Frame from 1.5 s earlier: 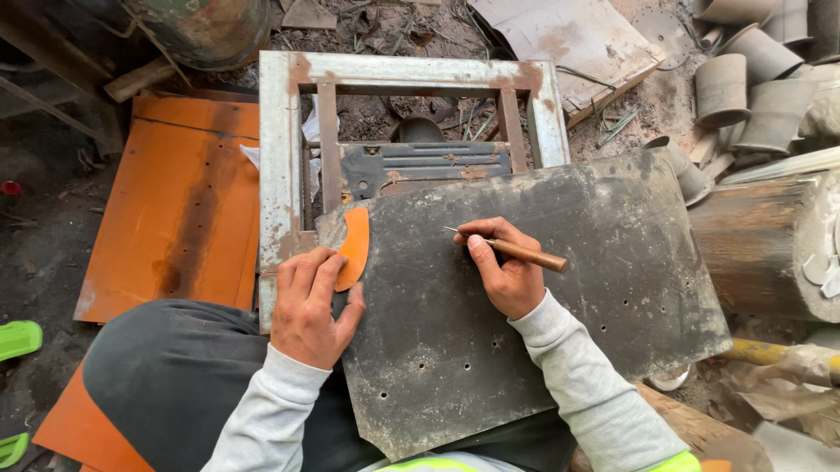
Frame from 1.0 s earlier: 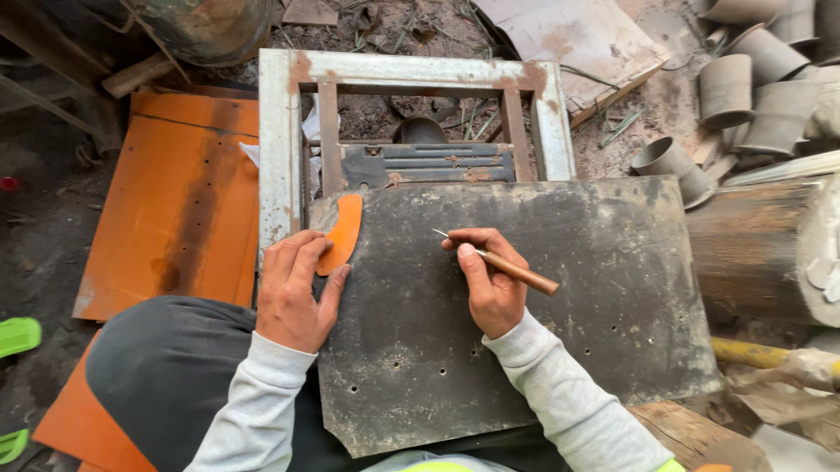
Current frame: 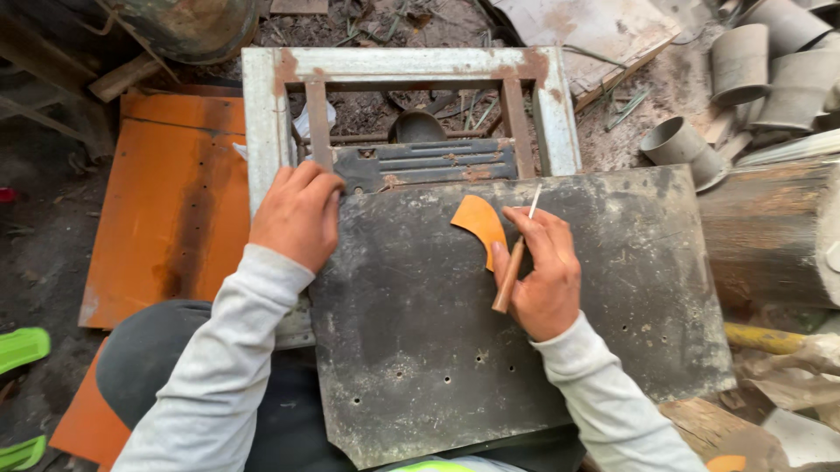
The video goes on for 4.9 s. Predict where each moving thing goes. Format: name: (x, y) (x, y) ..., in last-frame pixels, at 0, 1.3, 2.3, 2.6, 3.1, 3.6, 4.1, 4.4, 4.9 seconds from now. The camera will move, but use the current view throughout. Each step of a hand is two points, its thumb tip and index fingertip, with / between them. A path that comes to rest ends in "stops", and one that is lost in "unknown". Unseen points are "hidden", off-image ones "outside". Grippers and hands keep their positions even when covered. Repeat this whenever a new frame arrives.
curved orange template: (484, 226) (434, 242) stops
wooden-handled scribing tool: (516, 256) (458, 286) stops
large dark sheet with holes: (520, 304) (490, 300) stops
left hand: (333, 195)/(340, 188) (415, 218)/(425, 207) (409, 217)/(422, 205) stops
right hand: (498, 245)/(511, 213) (435, 290)/(432, 251) (435, 290)/(431, 249) (437, 292)/(431, 251) (430, 294)/(430, 256) (430, 294)/(430, 256) unknown

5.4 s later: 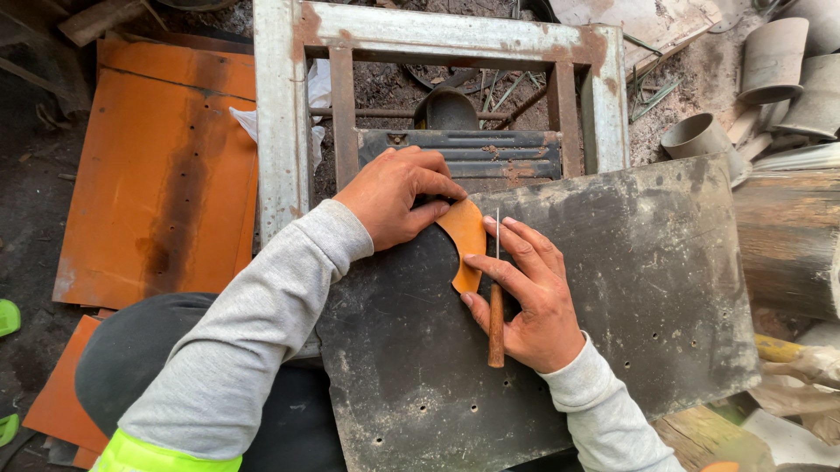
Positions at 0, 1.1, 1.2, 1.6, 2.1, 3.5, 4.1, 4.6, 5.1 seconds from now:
wooden-handled scribing tool: (496, 291) (495, 290) (496, 290) (496, 289) (493, 289) (546, 185) (546, 266) (575, 347) (520, 354)
left hand: (445, 208)/(460, 196) (444, 207)/(455, 195) (445, 210)/(457, 195) (445, 209)/(459, 194) (449, 271)/(464, 245) (458, 289)/(464, 226) (460, 289)/(464, 229) (460, 280)/(477, 245) (461, 268)/(474, 248)
right hand: (465, 297)/(469, 258) (465, 296)/(469, 259) (466, 296)/(470, 258) (468, 295)/(469, 257) (467, 294)/(470, 256) (505, 185)/(499, 184) (513, 239)/(512, 231) (536, 324)/(527, 316) (484, 320)/(488, 310)

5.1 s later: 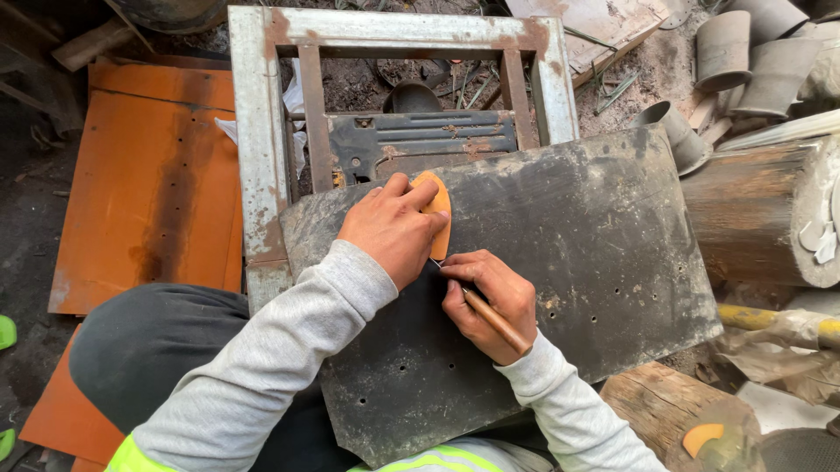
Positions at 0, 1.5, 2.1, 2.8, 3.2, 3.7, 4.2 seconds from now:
curved orange template: (437, 211) (408, 185) (416, 187) (426, 209) (418, 198) (415, 185) (423, 211)
wooden-handled scribing tool: (482, 307) (441, 121) (437, 115) (472, 192) (447, 178) (439, 203) (486, 188)
left hand: (428, 239)/(440, 222) (439, 247)/(436, 228) (436, 244)/(437, 221) (429, 254)/(403, 185) (428, 257)/(398, 175) (432, 251)/(391, 173) (426, 257)/(394, 179)
right hand: (448, 280)/(450, 269) (411, 148)/(412, 156) (407, 143)/(408, 153) (437, 214)/(437, 214) (424, 210)/(423, 211) (411, 202)/(402, 188) (446, 198)/(440, 202)

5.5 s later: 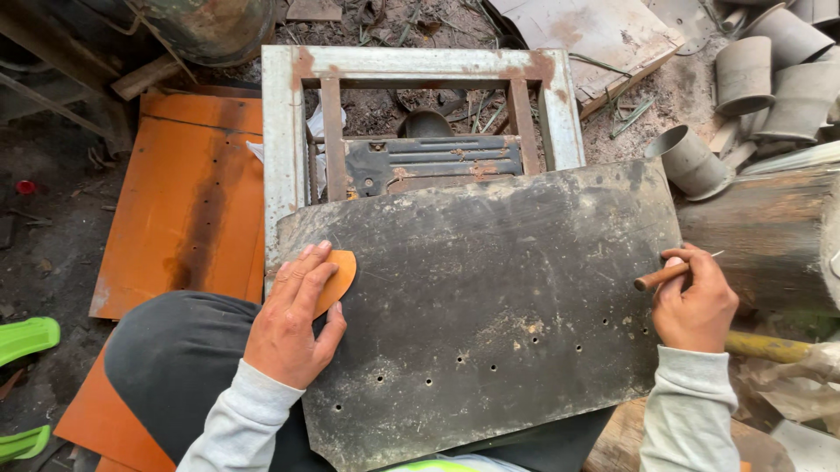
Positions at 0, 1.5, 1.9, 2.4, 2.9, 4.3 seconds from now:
curved orange template: (336, 277) (476, 225) (462, 221) (457, 224) stops
wooden-handled scribing tool: (675, 271) (497, 272) (484, 265) stops
left hand: (336, 306)/(332, 263) (421, 186)/(439, 179) (426, 186)/(443, 184) (434, 191)/(443, 186) stops
right hand: (681, 263)/(671, 254) (466, 265)/(473, 241) (449, 258)/(454, 230) (442, 262)/(449, 235) stops

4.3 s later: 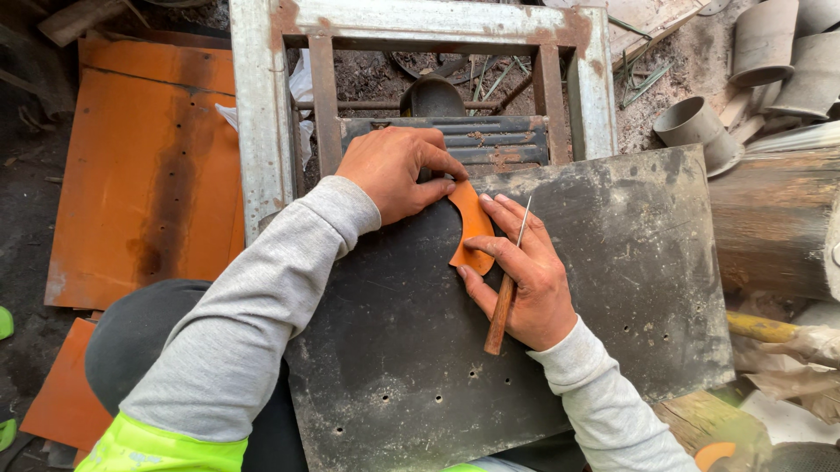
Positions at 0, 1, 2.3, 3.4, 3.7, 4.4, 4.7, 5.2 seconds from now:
wooden-handled scribing tool: (509, 277) (509, 278) (508, 280) (508, 280) (509, 281) (554, 217) (541, 204) (528, 217)
left hand: (451, 184)/(460, 175) (452, 188)/(461, 179) (453, 187)/(461, 179) (452, 186)/(461, 178) (448, 205)/(467, 169) (462, 272)/(464, 213) stops
right hand: (463, 269)/(471, 242) (463, 269)/(470, 242) (462, 270)/(469, 242) (463, 271)/(469, 242) (466, 270)/(473, 242) (516, 197)/(508, 184) (501, 188)/(493, 181) (495, 192)/(490, 189)

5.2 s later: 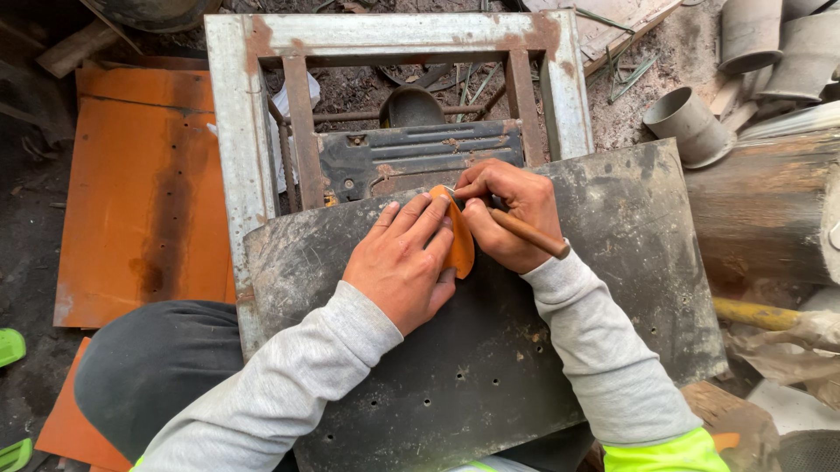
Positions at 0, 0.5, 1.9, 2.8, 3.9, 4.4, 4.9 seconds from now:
curved orange template: (458, 232) (461, 234) (449, 222) (431, 202) (427, 196) (440, 233) (437, 217)
wooden-handled scribing tool: (508, 222) (515, 327) (603, 275) (457, 117) (555, 99) (481, 214) (463, 212)
left hand: (448, 273)/(444, 222) (450, 277)/(448, 224) (445, 260)/(448, 237) (465, 269)/(454, 250) (457, 270)/(451, 242) (453, 280)/(419, 198) (446, 278)/(416, 193)
right hand: (475, 199)/(469, 195) (493, 288)/(490, 277) (558, 240)/(543, 234) (426, 163)/(427, 166) (489, 147)/(485, 155) (445, 252)/(443, 248) (437, 250)/(435, 244)

